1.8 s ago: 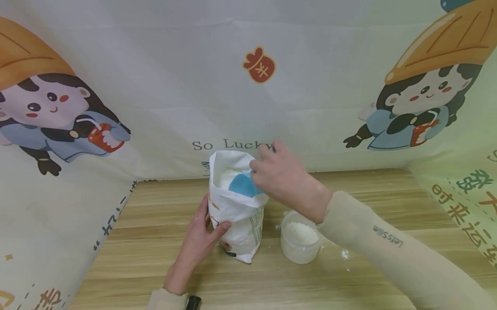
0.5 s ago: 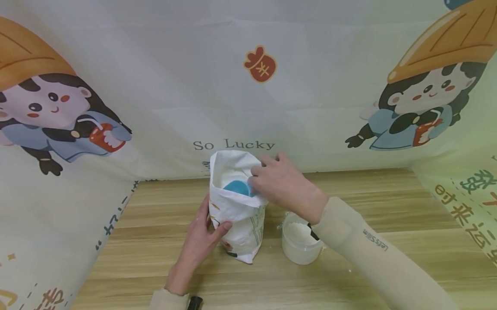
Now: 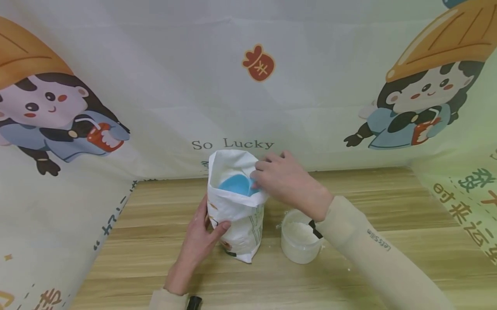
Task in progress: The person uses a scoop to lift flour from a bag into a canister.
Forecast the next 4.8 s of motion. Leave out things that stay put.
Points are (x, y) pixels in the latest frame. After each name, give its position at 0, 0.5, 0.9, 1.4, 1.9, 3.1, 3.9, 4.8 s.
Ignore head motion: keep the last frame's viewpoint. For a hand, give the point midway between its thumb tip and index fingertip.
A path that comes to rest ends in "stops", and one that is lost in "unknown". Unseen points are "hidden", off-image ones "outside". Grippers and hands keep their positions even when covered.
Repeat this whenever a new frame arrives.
blue plastic scoop: (241, 184) (246, 181) (249, 178) (252, 174) (256, 171) (269, 163) (293, 161) (315, 173)
right hand: (249, 183) (257, 180) (261, 174) (266, 173) (269, 173) (284, 167) (306, 167) (329, 178)

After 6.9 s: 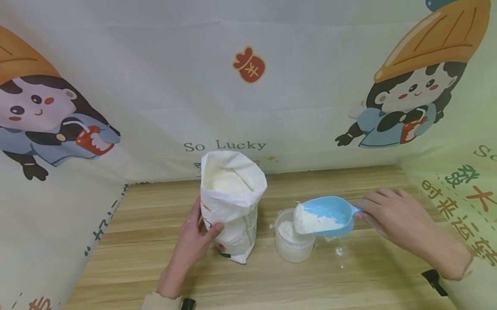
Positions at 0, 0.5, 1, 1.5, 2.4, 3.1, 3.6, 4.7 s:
blue plastic scoop: (331, 215) (326, 216) (324, 215) (321, 215) (314, 215) (310, 212) (315, 208) (322, 188)
right hand: (342, 207) (335, 206) (331, 206) (326, 205) (321, 196) (321, 196) (323, 196) (335, 186)

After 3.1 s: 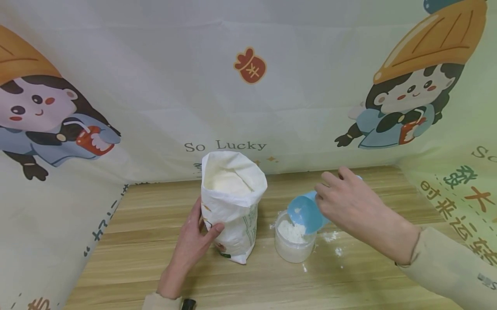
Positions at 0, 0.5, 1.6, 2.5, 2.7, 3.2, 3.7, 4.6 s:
blue plastic scoop: (310, 212) (315, 208) (321, 188) (281, 167) (273, 165) (257, 169) (252, 173) (245, 177)
right hand: (321, 196) (323, 196) (335, 186) (299, 170) (291, 166) (274, 166) (263, 164) (258, 163)

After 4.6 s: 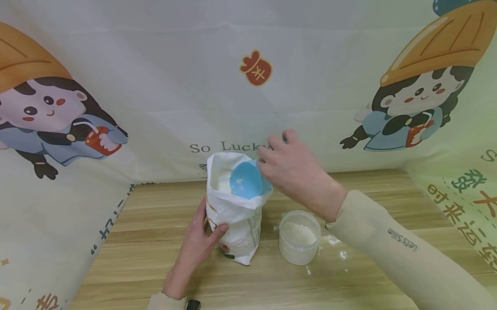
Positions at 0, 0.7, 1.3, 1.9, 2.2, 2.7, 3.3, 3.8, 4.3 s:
blue plastic scoop: (249, 178) (244, 186) (239, 189) (237, 184) (232, 187) (236, 187) (241, 185) (245, 183) (248, 179)
right hand: (263, 165) (258, 178) (253, 185) (251, 184) (246, 188) (249, 186) (250, 184) (255, 181) (262, 179)

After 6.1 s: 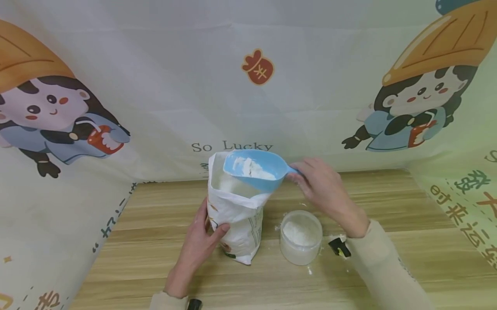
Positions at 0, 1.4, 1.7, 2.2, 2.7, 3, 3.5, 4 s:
blue plastic scoop: (262, 170) (310, 173) (317, 180) (330, 193) (338, 204) (340, 211) (339, 214) (337, 216)
right hand: (279, 173) (323, 182) (330, 186) (341, 194) (349, 202) (352, 206) (351, 208) (349, 209)

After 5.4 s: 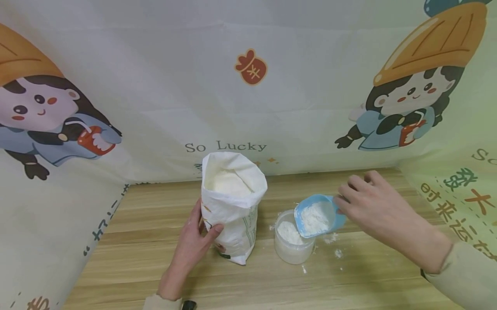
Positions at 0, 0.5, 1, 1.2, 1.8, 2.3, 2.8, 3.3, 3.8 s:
blue plastic scoop: (322, 214) (317, 213) (313, 211) (313, 211) (313, 212) (321, 211) (335, 203) (349, 210) (348, 224)
right hand: (328, 202) (326, 199) (325, 197) (326, 198) (326, 199) (329, 202) (342, 203) (355, 215) (354, 227)

